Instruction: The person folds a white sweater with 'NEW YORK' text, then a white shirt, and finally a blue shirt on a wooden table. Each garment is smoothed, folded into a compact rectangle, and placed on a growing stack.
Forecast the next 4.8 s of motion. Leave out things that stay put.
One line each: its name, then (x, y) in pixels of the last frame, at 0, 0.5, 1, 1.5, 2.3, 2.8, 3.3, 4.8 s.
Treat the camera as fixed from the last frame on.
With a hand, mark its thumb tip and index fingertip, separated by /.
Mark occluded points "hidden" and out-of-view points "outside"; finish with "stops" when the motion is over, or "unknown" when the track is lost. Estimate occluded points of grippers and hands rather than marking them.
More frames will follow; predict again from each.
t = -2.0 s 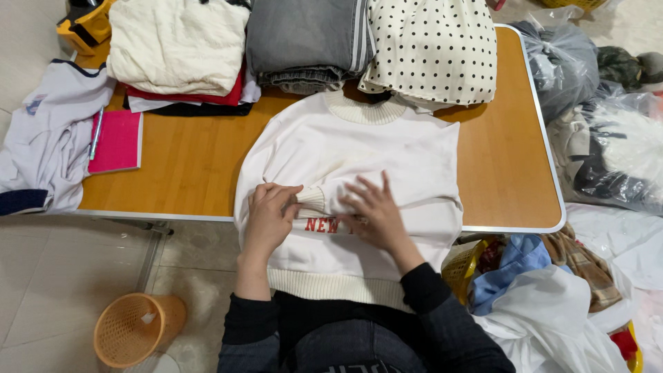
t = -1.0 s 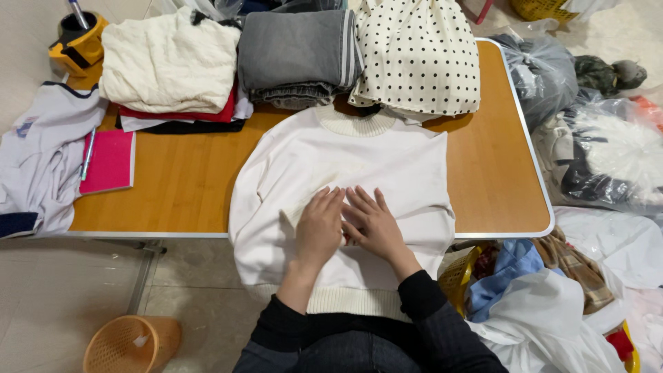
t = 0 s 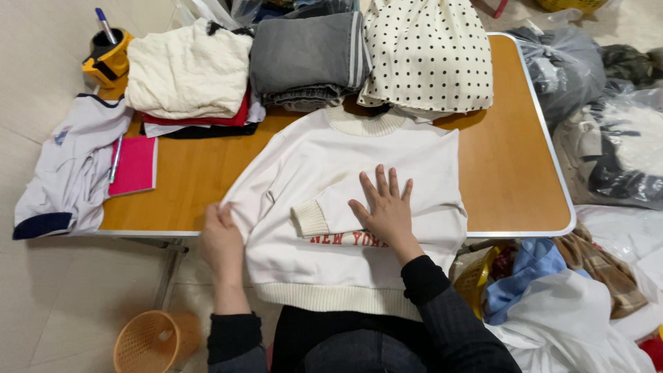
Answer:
white NEW YORK sweater: (348, 207) (374, 212) (379, 211) (379, 213) (372, 212) (376, 209) (379, 209) (366, 207)
left hand: (225, 210)/(227, 213) (346, 183)/(337, 172) (352, 188)/(336, 161) (335, 151)/(332, 132) (316, 144)/(310, 130) (313, 139)/(312, 137) (307, 127)/(306, 123) (365, 204)/(350, 178)
right hand: (352, 204)/(364, 175) (371, 194)/(374, 171) (385, 247)/(409, 213) (390, 245)/(392, 220) (389, 202)/(398, 200) (410, 246)/(425, 242) (418, 247)/(432, 230) (409, 208)/(408, 195)

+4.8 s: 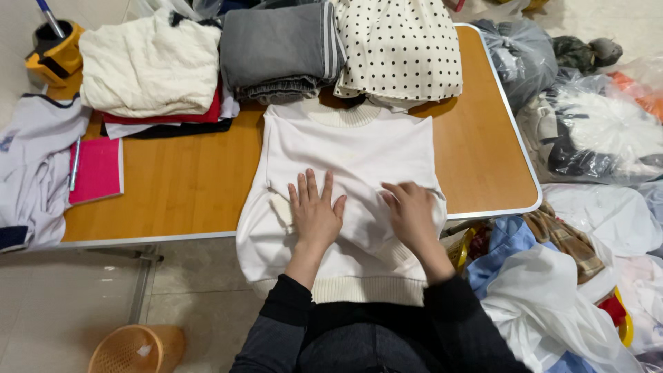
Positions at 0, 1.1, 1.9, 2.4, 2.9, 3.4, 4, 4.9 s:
white NEW YORK sweater: (344, 199) (345, 195) (345, 197) (349, 196) (343, 194) (347, 198) (345, 201) (357, 208)
left hand: (343, 196)/(327, 171) (346, 192)/(331, 169) (350, 183)/(337, 165) (329, 151)/(324, 151) (359, 231)/(353, 171) (214, 230)/(219, 205) (225, 239)/(217, 191) (404, 255)/(398, 216)
right hand: (385, 197)/(384, 185) (359, 202)/(360, 183) (376, 212)/(392, 191) (401, 198)/(408, 197) (384, 184)/(385, 173) (303, 226)/(300, 201) (299, 228)/(299, 207) (428, 263)/(432, 237)

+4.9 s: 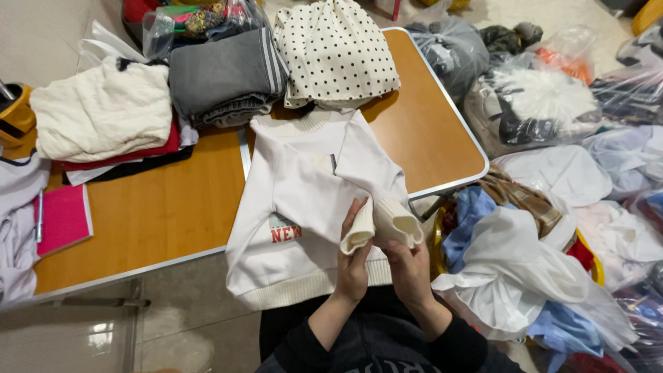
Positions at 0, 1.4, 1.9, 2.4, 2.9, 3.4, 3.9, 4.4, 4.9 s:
white NEW YORK sweater: (319, 205) (324, 200) (325, 202) (325, 203) (327, 203) (326, 208) (322, 213) (322, 216) (323, 226)
left hand: (368, 237)/(357, 204) (387, 258)/(373, 222) (363, 244)/(356, 227) (374, 264)/(380, 230) (316, 200)/(307, 189) (312, 169)/(311, 151) (306, 180)/(291, 156) (304, 165)/(299, 164) (332, 206)/(319, 209)
right hand: (395, 241)/(395, 217) (399, 231)/(388, 222) (393, 237)/(378, 250) (395, 235)/(387, 228) (364, 313)/(342, 295) (352, 341)/(336, 314) (314, 161)/(328, 147) (336, 162)/(335, 160) (337, 232)/(328, 218)

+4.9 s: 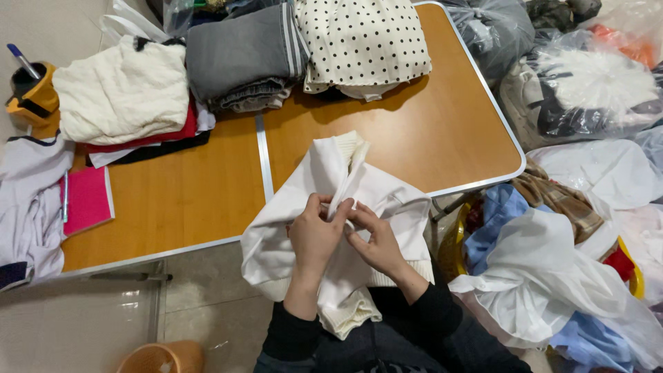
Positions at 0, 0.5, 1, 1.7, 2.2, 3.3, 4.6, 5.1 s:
white NEW YORK sweater: (337, 223) (330, 225) (342, 228) (342, 227) (336, 228) (304, 208) (295, 166) (300, 161)
left hand: (348, 203)/(333, 205) (348, 229)/(339, 227) (366, 257)/(361, 243) (365, 256)/(361, 245) (368, 252)/(366, 240) (222, 151)/(227, 144) (176, 166)/(178, 155) (207, 188)/(199, 182)
right hand: (350, 230)/(342, 214) (368, 182)/(379, 169) (398, 177)/(398, 177) (406, 183)/(414, 180) (394, 199)/(411, 195) (352, 193)/(354, 176) (361, 176)/(325, 146) (390, 183)/(379, 151)

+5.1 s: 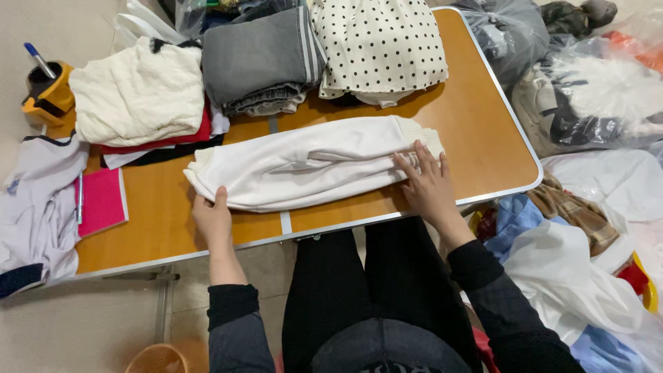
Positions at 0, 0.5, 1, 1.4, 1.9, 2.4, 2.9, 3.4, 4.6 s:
white NEW YORK sweater: (316, 164) (318, 167) (314, 164) (315, 164) (298, 181) (292, 190) (297, 185) (294, 192) (289, 188)
left hand: (222, 188)/(214, 182) (229, 196)/(210, 189) (279, 205)/(275, 206) (283, 203)/(281, 202) (249, 228)/(249, 232) (315, 235)/(311, 219) (301, 249)/(317, 209) (317, 232)/(312, 208) (308, 198)/(297, 173)
right hand: (407, 188)/(397, 156) (407, 179)/(411, 163) (421, 175)/(415, 169) (428, 166)/(420, 159) (416, 302)/(407, 293) (360, 359)/(350, 350) (341, 339)/(330, 330) (389, 160)/(390, 155) (371, 153)/(388, 124)

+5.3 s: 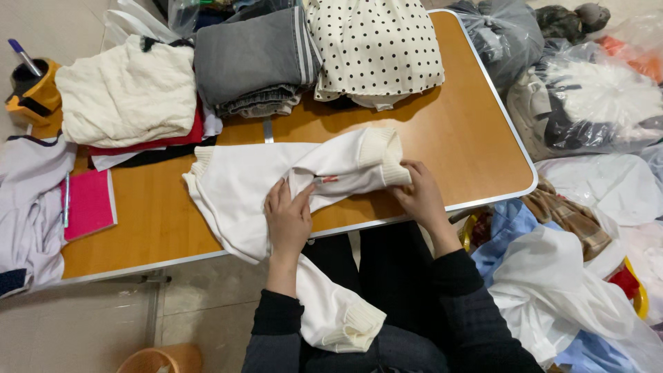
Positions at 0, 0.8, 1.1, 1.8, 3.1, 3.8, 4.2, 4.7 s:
white NEW YORK sweater: (292, 191) (297, 196) (299, 198) (300, 198) (309, 198) (320, 184) (315, 191) (316, 189)
left hand: (306, 200)/(311, 184) (321, 204)/(317, 193) (342, 203)/(342, 197) (392, 195)/(391, 179) (317, 231)/(314, 220) (296, 166)/(278, 148) (298, 168)/(278, 147) (323, 193)/(313, 168)
right hand: (389, 188)/(398, 166) (396, 227)/(405, 192) (397, 246)/(413, 198) (402, 221)/(407, 200) (428, 191)/(436, 177) (436, 130)/(440, 101) (400, 170)/(415, 147) (410, 208)/(418, 180)

